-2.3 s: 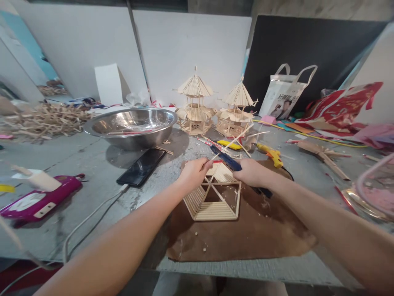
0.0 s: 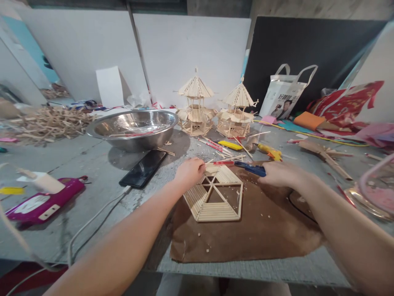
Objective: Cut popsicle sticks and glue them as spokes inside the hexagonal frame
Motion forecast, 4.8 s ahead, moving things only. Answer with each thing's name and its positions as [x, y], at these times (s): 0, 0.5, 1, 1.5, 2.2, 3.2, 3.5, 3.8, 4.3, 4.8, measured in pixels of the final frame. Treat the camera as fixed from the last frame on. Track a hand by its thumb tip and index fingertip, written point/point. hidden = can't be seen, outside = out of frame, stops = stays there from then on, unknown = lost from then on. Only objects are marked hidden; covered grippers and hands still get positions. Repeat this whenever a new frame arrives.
blue-handled cutter: [249, 168] [242, 166] stops
yellow hot glue gun: [271, 152] [271, 152] [271, 152] [271, 152] [272, 153] [268, 137] [260, 145] [254, 167] [254, 177] [251, 178]
short wooden stick piece: [207, 164] [208, 166] [215, 167] hidden hidden [212, 163] [210, 162] [211, 163] stops
left hand: [205, 166]/[203, 171] [206, 168]/[206, 171] [217, 170]/[218, 174] [221, 179]/[224, 181] [221, 177]/[217, 179] [217, 166]/[211, 169] stops
right hand: [258, 179]/[260, 174] [238, 171]/[249, 168] [239, 164]/[239, 160] [242, 161]/[238, 162] [278, 161]/[279, 160] [264, 153]/[264, 151] [252, 161]/[249, 153] [247, 181]/[246, 177] [247, 187]/[248, 183] [244, 188]/[249, 184]

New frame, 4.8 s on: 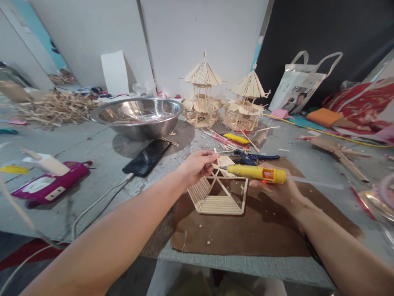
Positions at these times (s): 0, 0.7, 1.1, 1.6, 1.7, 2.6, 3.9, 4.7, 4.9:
yellow hot glue gun: [259, 173] [259, 172] [264, 166] [266, 161] [266, 161] [267, 161] stops
short wooden stick piece: [217, 157] [217, 157] [220, 157] [224, 162] [224, 162] [224, 162] [225, 186] [223, 194] [223, 194]
left hand: [220, 157]/[217, 159] [221, 156]/[218, 159] [224, 160]/[219, 163] [229, 166]/[224, 169] [229, 166]/[224, 169] [229, 166]/[224, 170] [221, 188]/[225, 191] [221, 194]/[223, 196] [222, 193]/[224, 195]
right hand: [249, 182]/[255, 179] [250, 183]/[257, 179] [254, 173]/[255, 170] [255, 169]/[254, 165] [255, 168]/[254, 165] [257, 168]/[257, 169] [264, 161]/[263, 168] stops

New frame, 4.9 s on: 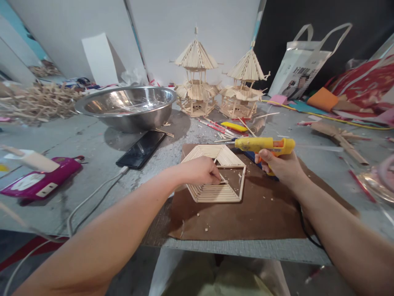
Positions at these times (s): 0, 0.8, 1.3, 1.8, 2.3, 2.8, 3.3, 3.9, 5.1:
yellow hot glue gun: [266, 146] [266, 146] [265, 146] [265, 146] [263, 147] [263, 147] [263, 147] [262, 147] [256, 167]
right hand: [258, 150]/[261, 156] [258, 151]/[259, 156] [257, 151]/[259, 158] [258, 151]/[259, 157] [256, 152]/[258, 159] [256, 152]/[258, 159] [256, 153]/[258, 159] [257, 152]/[259, 158] [255, 175]/[258, 177]

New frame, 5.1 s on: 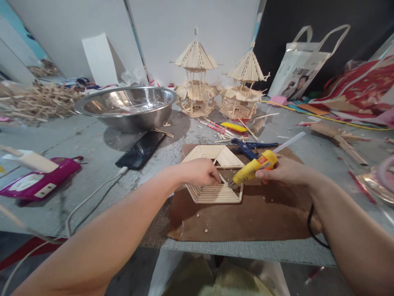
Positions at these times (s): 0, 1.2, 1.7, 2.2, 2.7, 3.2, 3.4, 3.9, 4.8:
yellow hot glue gun: [256, 168] [286, 133] [290, 134] [311, 128] [287, 120] [273, 126] [274, 130] stops
long wooden stick: [223, 141] [223, 141] [223, 141] [223, 141] [223, 141] [223, 141] [223, 141] [223, 141] [229, 130]
left hand: [215, 184]/[221, 187] [214, 153]/[213, 155] [206, 149]/[205, 152] stops
right hand: [255, 175]/[258, 177] [271, 140]/[272, 142] [275, 143]/[279, 143] [287, 141]/[292, 139] [274, 128]/[278, 128] [270, 130]/[274, 135] [274, 127]/[277, 132] [258, 144]/[260, 144] [225, 140]/[222, 140]

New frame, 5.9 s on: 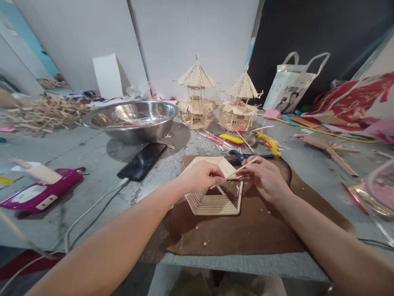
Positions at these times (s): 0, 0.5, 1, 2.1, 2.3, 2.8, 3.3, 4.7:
long wooden stick: [234, 173] [226, 187] [226, 188] [226, 181] [224, 190] stops
left hand: [224, 182]/[223, 184] [221, 189]/[221, 190] [221, 190]/[221, 191] [211, 168]/[211, 170] [217, 181]/[216, 184] [219, 191]/[220, 191] [218, 194]/[221, 194] [217, 193]/[218, 195]
right hand: [246, 164]/[248, 161] [232, 188]/[230, 189] [233, 188]/[231, 190] [241, 183]/[240, 186] [239, 189]/[237, 193] [237, 191]/[235, 196] [237, 193]/[235, 197] [227, 193]/[229, 198]

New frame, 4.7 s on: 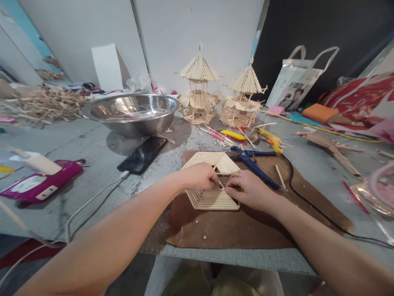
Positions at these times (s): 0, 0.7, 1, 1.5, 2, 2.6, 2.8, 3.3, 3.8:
blue-handled cutter: [249, 160] [249, 160] [249, 160] [249, 160] [251, 155] [270, 128] [275, 136] [283, 135] [246, 156]
long wooden stick: [224, 188] [226, 179] [226, 177] [228, 147] [220, 134] [235, 138] [241, 139] [242, 141] [232, 130]
left hand: [217, 188]/[218, 190] [225, 182]/[219, 184] [226, 180]/[221, 182] [214, 157]/[212, 164] [209, 147]/[209, 153] [220, 154]/[222, 158] [224, 157]/[226, 163] [227, 158]/[229, 163] [219, 150]/[220, 155]
right hand: [228, 188]/[229, 193] [230, 182]/[232, 186] [231, 180]/[232, 183] [257, 152]/[260, 152] [255, 162]/[260, 164] [255, 157]/[251, 157] [254, 165]/[241, 152] [258, 156]/[253, 157] [246, 169]/[245, 151]

